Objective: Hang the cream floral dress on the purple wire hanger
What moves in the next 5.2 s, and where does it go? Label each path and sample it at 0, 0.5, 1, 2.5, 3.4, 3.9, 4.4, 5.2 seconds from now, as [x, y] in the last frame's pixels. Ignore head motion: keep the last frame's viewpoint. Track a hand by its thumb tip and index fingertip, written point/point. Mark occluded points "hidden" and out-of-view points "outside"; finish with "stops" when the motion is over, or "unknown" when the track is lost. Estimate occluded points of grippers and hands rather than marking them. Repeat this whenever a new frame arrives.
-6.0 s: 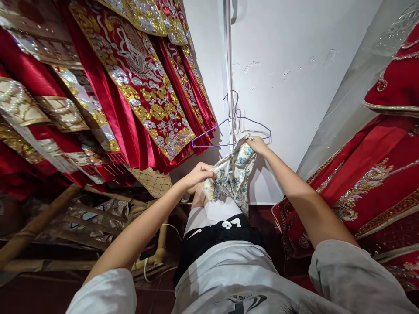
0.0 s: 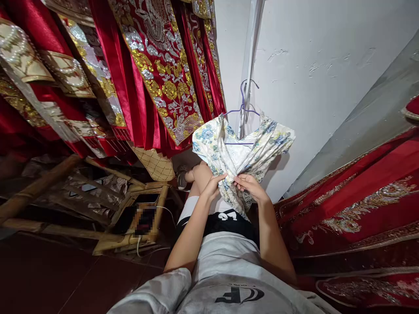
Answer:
cream floral dress: [241, 159] [241, 158] [238, 157] [238, 155] [232, 149] [231, 165] [249, 182] [227, 166]
left hand: [231, 174]/[228, 168] [234, 175]/[231, 168] [229, 171]/[231, 167] [235, 187]/[233, 188] [191, 109]/[194, 115] [201, 158]/[203, 159] [246, 168]/[250, 158] [203, 161]/[195, 165]
right hand: [233, 178]/[234, 183] [237, 174]/[240, 183] [233, 176]/[235, 179] [242, 127]/[241, 131] [240, 152]/[242, 158] [233, 171]/[234, 177] [256, 151]/[244, 157] [249, 133]/[244, 129]

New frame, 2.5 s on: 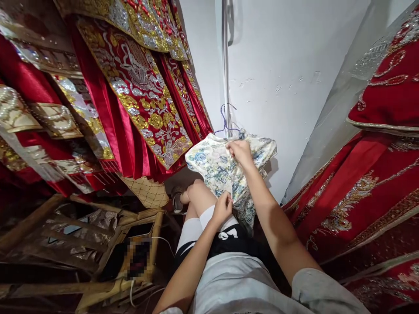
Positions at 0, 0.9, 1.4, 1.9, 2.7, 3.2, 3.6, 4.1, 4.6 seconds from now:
cream floral dress: [229, 170] [223, 165] [224, 181] [243, 196] [221, 182] [228, 179] [232, 177] [238, 173] [237, 172]
left hand: [232, 202]/[230, 204] [179, 134]/[182, 139] [195, 177]/[196, 179] [237, 183]/[240, 173] [197, 180]/[189, 185] [202, 151]/[204, 153] [197, 148]/[201, 148] [202, 133]/[205, 128] [204, 141]/[202, 139]
right hand: [229, 144]/[228, 148] [231, 167]/[234, 173] [227, 187]/[229, 192] [244, 164]/[235, 171] [237, 148]/[232, 145] [248, 158]/[245, 159] [262, 151]/[267, 128] [261, 141]/[263, 146] [272, 138]/[258, 149]

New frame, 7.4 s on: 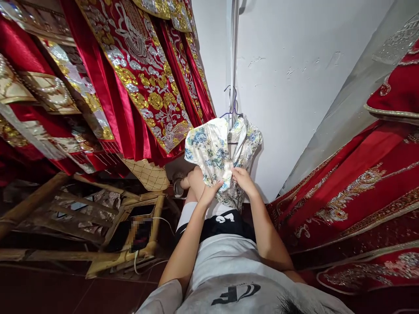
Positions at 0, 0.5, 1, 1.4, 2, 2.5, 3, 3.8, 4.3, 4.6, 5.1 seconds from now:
cream floral dress: [224, 157] [230, 157] [233, 156] [230, 157] [230, 153] [229, 157] [227, 151] [246, 177] [234, 181] [238, 176] [238, 171]
left hand: [224, 181]/[214, 170] [233, 184]/[228, 175] [232, 181]/[229, 179] [230, 174]/[227, 168] [209, 114]/[209, 116] [226, 130]/[225, 132] [184, 141]/[183, 147] [233, 165]/[232, 167] [222, 161]/[218, 149] [225, 175]/[227, 175] [222, 170]/[217, 169]
right hand: [230, 169]/[235, 176] [233, 176]/[237, 184] [234, 141]/[233, 148] [232, 125]/[231, 134] [234, 148]/[234, 157] [224, 131]/[226, 139] [224, 163]/[225, 167] [263, 168]/[262, 174] [226, 141]/[221, 155] [234, 159]/[225, 153] [244, 132]/[242, 122]

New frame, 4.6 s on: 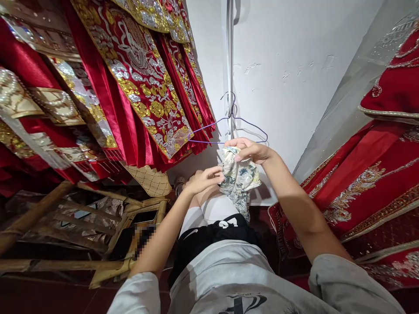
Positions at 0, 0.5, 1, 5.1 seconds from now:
cream floral dress: [239, 178] [239, 173] [227, 172] [239, 169]
left hand: [226, 177]/[228, 177] [223, 172]/[218, 172] [198, 176]/[194, 174] [220, 176]/[220, 171]
right hand: [234, 161]/[226, 156] [243, 134]/[241, 124] [242, 146]/[241, 149] [285, 131]/[278, 137]

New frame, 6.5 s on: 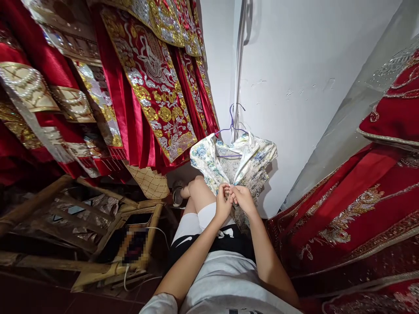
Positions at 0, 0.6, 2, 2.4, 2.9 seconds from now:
cream floral dress: [234, 168] [230, 170] [231, 165] [230, 164] [223, 175]
left hand: [233, 194]/[230, 188] [230, 194]/[223, 193] [215, 134]/[215, 140] [215, 131]/[214, 138] [183, 166]/[183, 169]
right hand: [229, 185]/[230, 194] [231, 153]/[232, 159] [228, 159]/[226, 166] [228, 154]/[229, 159] [238, 175]/[239, 179]

